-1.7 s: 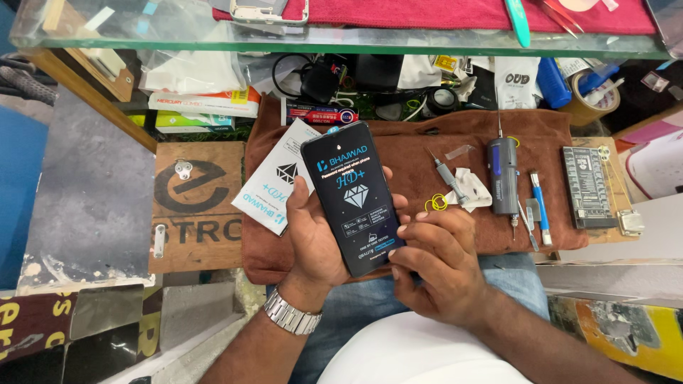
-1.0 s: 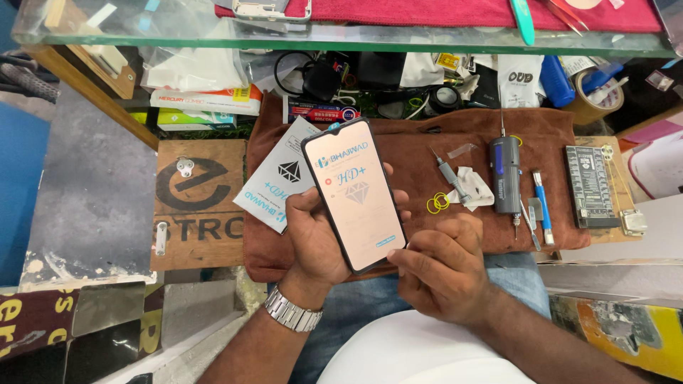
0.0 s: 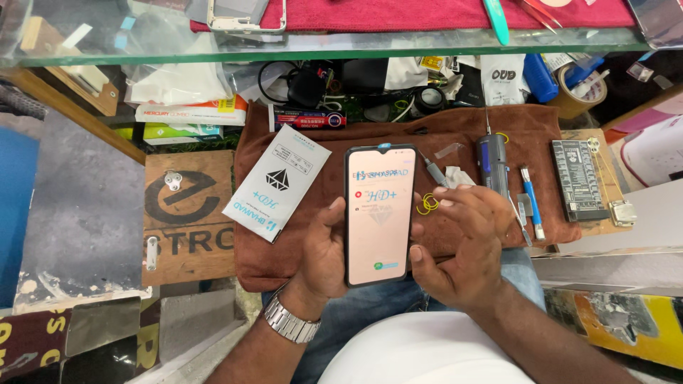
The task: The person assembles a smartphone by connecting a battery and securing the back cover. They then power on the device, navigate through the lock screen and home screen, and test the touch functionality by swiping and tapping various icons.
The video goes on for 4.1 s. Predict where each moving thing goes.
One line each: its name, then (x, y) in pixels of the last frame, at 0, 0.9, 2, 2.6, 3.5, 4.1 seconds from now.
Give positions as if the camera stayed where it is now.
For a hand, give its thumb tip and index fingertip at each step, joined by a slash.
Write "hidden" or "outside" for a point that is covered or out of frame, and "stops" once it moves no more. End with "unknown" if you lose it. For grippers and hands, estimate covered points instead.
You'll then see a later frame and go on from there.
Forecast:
black smartphone with printed screen protector: (379, 215) (345, 196) (350, 197) (384, 219) (361, 201) (373, 211)
left hand: (338, 196)/(399, 189) (309, 196)/(362, 160) (313, 200)/(366, 160) (347, 219)/(401, 205) (323, 201)/(383, 181) (335, 209)/(395, 196)
right hand: (414, 241)/(444, 203) (383, 272)/(370, 260) (382, 268)/(387, 258) (397, 240)/(428, 192) (380, 251)/(398, 211) (392, 242)/(414, 200)

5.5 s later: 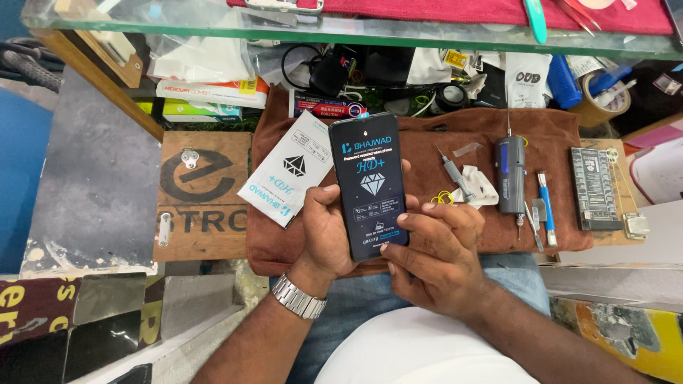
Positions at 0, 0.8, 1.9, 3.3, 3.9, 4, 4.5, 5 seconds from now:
black smartphone with printed screen protector: (369, 187) (369, 187) (372, 189) (383, 197) (375, 191) (373, 191) (378, 192) (372, 188)
left hand: (334, 183)/(394, 160) (335, 183)/(392, 159) (338, 187)/(393, 159) (347, 193)/(407, 171) (339, 189)/(397, 163) (339, 190)/(397, 161) (344, 189)/(400, 163) (334, 188)/(391, 157)
right hand: (389, 265)/(386, 253) (394, 258)/(405, 256) (394, 255)/(398, 251) (374, 272)/(373, 224) (378, 283)/(372, 244) (378, 285)/(371, 248) (387, 265)/(388, 215) (385, 275)/(386, 235)

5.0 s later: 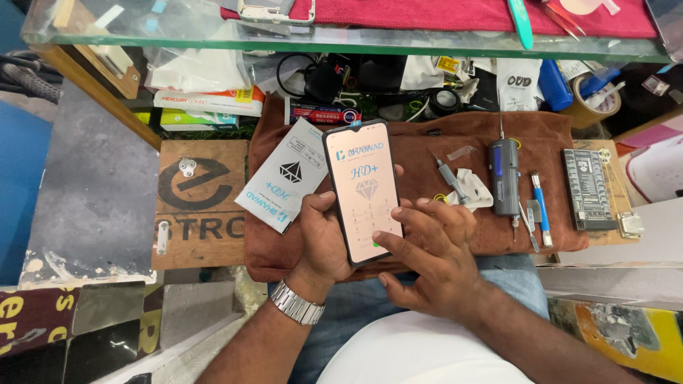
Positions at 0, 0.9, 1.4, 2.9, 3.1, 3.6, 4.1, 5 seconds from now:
black smartphone with printed screen protector: (365, 192) (358, 190) (357, 190) (360, 192) (362, 192) (351, 188) (346, 185) (346, 184)
left hand: (327, 192)/(383, 160) (323, 189)/(374, 157) (324, 190)/(372, 155) (328, 194)/(378, 162) (329, 193)/(379, 162) (323, 190)/(368, 155) (316, 189)/(363, 152) (315, 185)/(359, 146)
right hand: (380, 278)/(379, 238) (388, 261)/(389, 228) (395, 253)/(392, 236) (370, 275)/(385, 214) (362, 285)/(363, 225) (367, 280)/(376, 220) (370, 279)/(380, 225) (399, 261)/(398, 230)

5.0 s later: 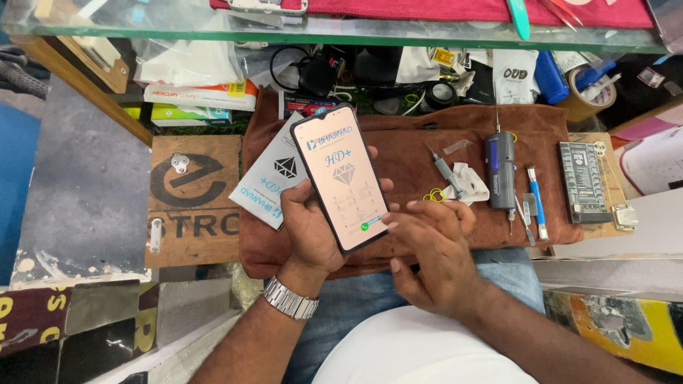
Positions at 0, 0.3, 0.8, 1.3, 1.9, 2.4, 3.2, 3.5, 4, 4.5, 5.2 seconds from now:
black smartphone with printed screen protector: (341, 178) (324, 183) (312, 179) (341, 181) (368, 200) (373, 215) (375, 201) (393, 218) (399, 229) (398, 224) (401, 229)
left hand: (310, 179)/(354, 140) (295, 187)/(333, 147) (283, 173)/(314, 135) (309, 177)/(352, 142) (318, 167)/(396, 169) (338, 175)/(409, 183) (326, 177)/(395, 180) (357, 194)/(405, 200) (356, 186)/(430, 207) (357, 186)/(422, 201) (361, 187)/(435, 213)
right hand: (394, 255)/(394, 224) (377, 265)/(376, 243) (379, 257)/(374, 240) (396, 251)/(387, 232) (423, 238)/(428, 194) (426, 253)/(419, 214) (412, 241)/(435, 184) (410, 240)/(445, 177) (453, 219)/(447, 181) (424, 237)/(446, 182) (450, 229)/(470, 166)

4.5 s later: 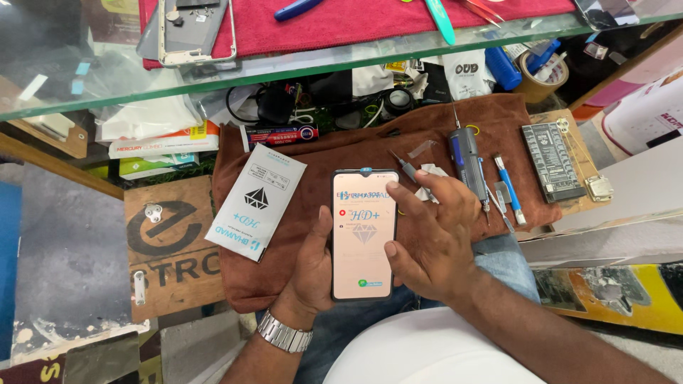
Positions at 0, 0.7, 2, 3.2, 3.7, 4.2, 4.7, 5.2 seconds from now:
black smartphone with printed screen protector: (364, 235) (366, 239) (353, 235) outside outside hidden hidden hidden
black earbud case with blue interior: (274, 105) (274, 105) (274, 105) hidden hidden hidden hidden (328, 96)
left hand: (317, 205)/(385, 207) (321, 205)/(396, 219) (308, 199)/(379, 207) outside outside outside (332, 112)/(325, 94) (334, 117)/(309, 81)
right hand: (386, 244)/(395, 188) (408, 233)/(418, 167) (397, 229)/(393, 173) (414, 243)/(415, 214) (413, 244)/(414, 218) (484, 227)/(480, 207) (510, 229)/(513, 202) (476, 249)/(474, 209)

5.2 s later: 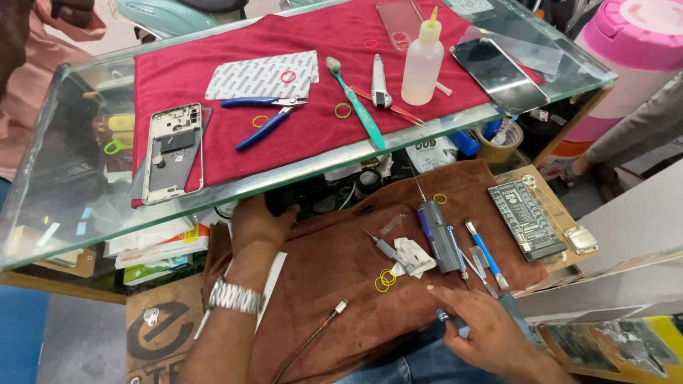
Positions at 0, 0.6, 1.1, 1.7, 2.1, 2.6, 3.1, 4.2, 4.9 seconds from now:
black smartphone with printed screen protector: hidden hidden hidden hidden hidden (134, 93) (203, 54) (376, 312) (375, 292)
black earbud case with blue interior: (282, 199) (362, 313) (373, 328) hidden hidden hidden hidden (259, 201) (259, 201)
blue wireless earbud: (442, 316) (406, 317) (375, 320) hidden hidden hidden hidden hidden hidden
left hand: (297, 211)/(271, 184) (339, 312)/(347, 293) (368, 332)/(358, 303) (278, 194)/(262, 185) (296, 241)/(279, 218) (312, 268)/(301, 255) (226, 80)/outside (323, 290)/(344, 275) (339, 309)/(382, 295)
right hand: (447, 325)/(432, 285) (416, 332)/(399, 282) (392, 339)/(376, 304) (413, 322)/(405, 293) (407, 322)/(403, 299) (410, 321)/(404, 297) (411, 323)/(405, 298) (427, 311)/(385, 293) (389, 310)/(381, 290)

